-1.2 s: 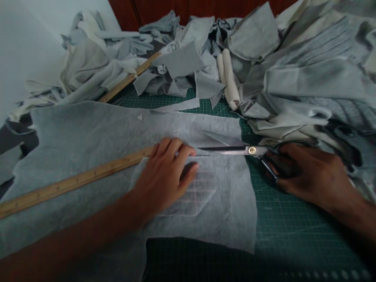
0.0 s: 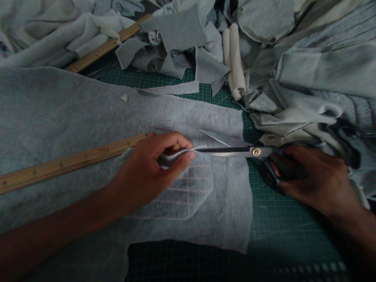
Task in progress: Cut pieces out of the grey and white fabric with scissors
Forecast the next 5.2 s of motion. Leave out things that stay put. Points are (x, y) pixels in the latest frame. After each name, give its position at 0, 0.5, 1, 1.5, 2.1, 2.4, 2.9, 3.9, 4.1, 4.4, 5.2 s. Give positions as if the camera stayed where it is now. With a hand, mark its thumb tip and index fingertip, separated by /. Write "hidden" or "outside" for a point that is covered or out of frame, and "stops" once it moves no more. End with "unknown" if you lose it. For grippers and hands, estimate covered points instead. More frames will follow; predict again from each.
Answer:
black-handled tailor scissors: (257, 152) (255, 152) (252, 154) (249, 158) (253, 158) stops
right hand: (279, 163)/(279, 162) (277, 164)/(277, 161) (273, 169)/(274, 166) (280, 174)/(270, 171) (274, 176)/(273, 175) (288, 178)/(276, 172) (291, 176)/(280, 171) (289, 177)/(276, 170) stops

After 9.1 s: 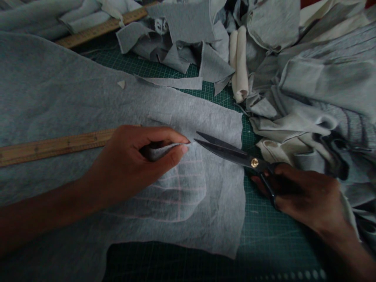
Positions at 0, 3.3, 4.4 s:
left hand: (183, 148)/(187, 152) (181, 143)/(187, 139) (182, 147)/(190, 149)
right hand: (283, 185)/(271, 181) (284, 185)/(270, 179) (274, 178)/(267, 179)

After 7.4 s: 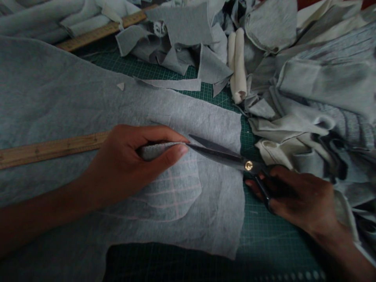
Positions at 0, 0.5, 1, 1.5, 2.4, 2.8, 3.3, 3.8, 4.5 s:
black-handled tailor scissors: (248, 165) (244, 164) (241, 163) (241, 163) (243, 164) (243, 163) (244, 165) stops
small grey fabric piece with pink grid lines: (164, 185) (160, 186) (158, 186) (157, 187) (157, 188) (155, 188) (151, 191) (150, 192) (149, 193)
left hand: (185, 147)/(188, 151) (185, 148)/(190, 148) (182, 148)/(190, 147) (181, 148)/(189, 147) (184, 148)/(189, 146) (183, 147)/(188, 148) (184, 149)/(187, 154) (186, 149)/(185, 159) (187, 149)/(187, 157)
right hand: (258, 181)/(267, 184) (253, 181)/(263, 185) (253, 182)/(258, 182) (258, 182)/(260, 182) (258, 181)/(264, 183) (265, 182)/(262, 181) (255, 179)/(263, 185) stops

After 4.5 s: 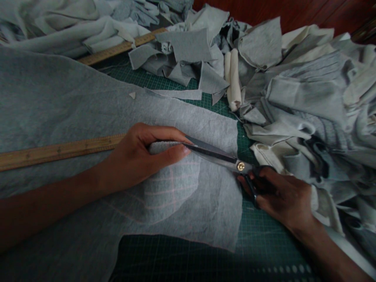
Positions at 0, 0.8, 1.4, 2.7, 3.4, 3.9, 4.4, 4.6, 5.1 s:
black-handled tailor scissors: (240, 167) (243, 165) (239, 164) (242, 165) (241, 167) (250, 162) (240, 166) stops
left hand: (193, 148)/(193, 155) (188, 145)/(193, 148) (188, 147)/(193, 148) (189, 147)/(194, 150) (189, 150)/(191, 154) (190, 145)/(192, 150) (187, 152)/(192, 154) (187, 153)/(192, 154) (187, 159)/(192, 159)
right hand: (256, 181)/(256, 184) (248, 179)/(258, 184) (250, 178)/(257, 183) (251, 176)/(259, 183) (262, 181)/(258, 184) (246, 177)/(260, 184) (252, 181)/(256, 182) (252, 181)/(256, 183) (250, 179)/(257, 183)

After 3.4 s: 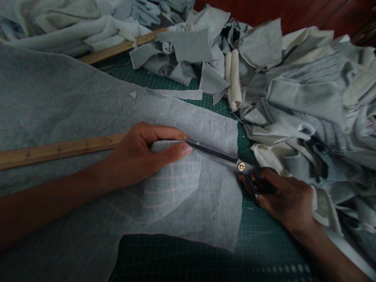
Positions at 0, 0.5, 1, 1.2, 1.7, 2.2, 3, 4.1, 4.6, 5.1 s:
black-handled tailor scissors: (241, 167) (250, 162) (240, 167) (238, 167) (239, 166) (241, 167) (250, 164) (239, 163) stops
small grey fabric piece with pink grid lines: (162, 183) (161, 182) (162, 184) (159, 184) (156, 186) (153, 187) (153, 186) (151, 182) stops
left hand: (189, 150)/(192, 154) (191, 145)/(193, 150) (188, 152)/(192, 153) (188, 153)/(193, 154) (187, 158)/(193, 159) (186, 153)/(191, 158) (189, 153)/(192, 160) (191, 148)/(192, 155) (185, 144)/(191, 152) (186, 146)/(192, 155)
right hand: (262, 181)/(258, 184) (246, 178)/(260, 184) (252, 181)/(256, 182) (252, 181)/(256, 183) (250, 179)/(257, 183) (256, 178)/(258, 182) (255, 174)/(263, 180) (252, 175)/(259, 181) (256, 178)/(257, 183) (259, 178)/(258, 182)

